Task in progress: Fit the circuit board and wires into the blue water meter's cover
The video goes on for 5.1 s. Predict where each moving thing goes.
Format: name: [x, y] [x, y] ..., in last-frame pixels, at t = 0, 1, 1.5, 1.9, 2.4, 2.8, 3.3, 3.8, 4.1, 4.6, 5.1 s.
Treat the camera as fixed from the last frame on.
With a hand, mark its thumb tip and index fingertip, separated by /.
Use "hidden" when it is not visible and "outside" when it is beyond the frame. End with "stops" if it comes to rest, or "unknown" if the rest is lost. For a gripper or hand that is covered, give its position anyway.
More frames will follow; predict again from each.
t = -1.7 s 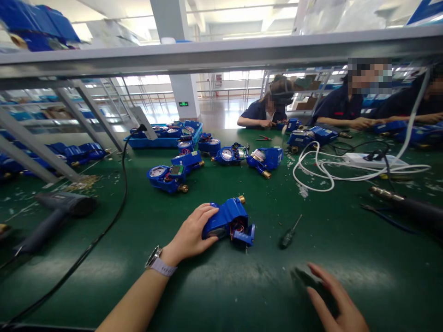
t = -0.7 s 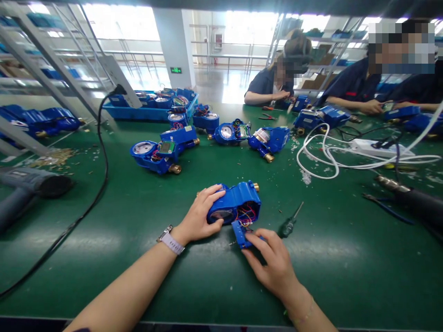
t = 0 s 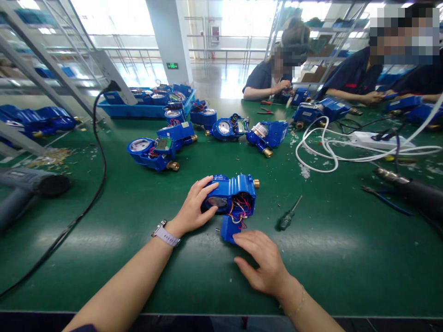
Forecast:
blue meter cover with circuit board: [231, 231] [241, 228] [243, 224] [244, 223] [245, 223] [245, 224] [248, 222] [249, 220] [249, 220] [249, 219] [248, 223]
left hand: [216, 206]/[219, 184] [231, 241]/[229, 237] [229, 236]/[231, 232] [229, 236]/[230, 232] [229, 233]/[227, 229] [228, 232]/[228, 225] [230, 231]/[231, 221] [238, 225]/[236, 223] [236, 224]/[234, 227] [238, 226]/[231, 228] [236, 226]/[235, 230]
right hand: [240, 257]/[235, 242] [248, 235]/[247, 225] [249, 231]/[248, 223] [254, 227]/[252, 219] [256, 225]/[253, 218] [256, 226]/[253, 220] [261, 218]/[254, 220] [263, 213]/[246, 222] [262, 216]/[245, 223] [262, 220]/[250, 222] [258, 225]/[252, 227]

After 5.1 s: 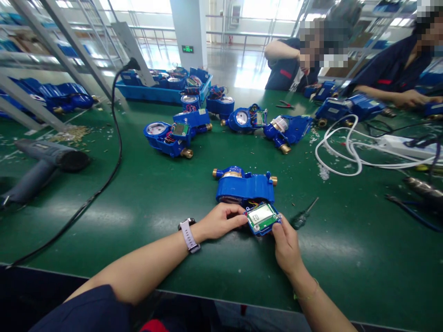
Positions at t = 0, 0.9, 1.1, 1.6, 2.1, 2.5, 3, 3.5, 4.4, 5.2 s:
blue meter cover with circuit board: [262, 219] [263, 220] [263, 220] [263, 220] [263, 220] [261, 221] [266, 220] [270, 222] [270, 222] [260, 232]
left hand: [251, 220]/[248, 224] [251, 223]/[248, 226] [251, 223]/[247, 227] [250, 220]/[248, 226] [250, 219]/[247, 226] [250, 217]/[244, 229] [253, 227]/[251, 221] [253, 223]/[255, 220] [254, 229]/[249, 218] [237, 232]/[244, 217]
right hand: [273, 221]/[265, 223] [275, 222]/[264, 221] [275, 221]/[264, 220] [274, 221]/[264, 221] [274, 221]/[264, 221] [269, 225]/[264, 215] [257, 230]/[274, 210] [279, 220]/[265, 221] [277, 229]/[280, 233] [264, 245]/[271, 219]

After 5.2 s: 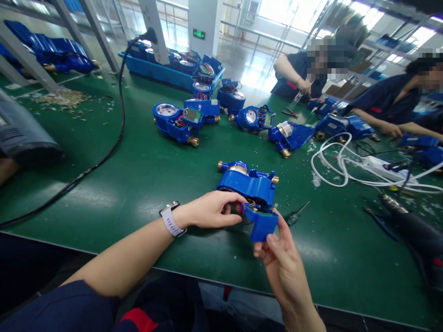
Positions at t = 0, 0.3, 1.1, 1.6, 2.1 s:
blue meter cover with circuit board: [262, 223] [241, 222] [243, 222] [250, 245] [252, 246]
left hand: [240, 221]/[247, 209] [240, 248]/[247, 209] [245, 227]/[251, 209] [244, 247]/[263, 228] [244, 240]/[259, 226]
right hand: [267, 234]/[272, 213] [251, 246]/[250, 223] [245, 254]/[237, 240] [256, 261]/[256, 248] [265, 237]/[258, 233]

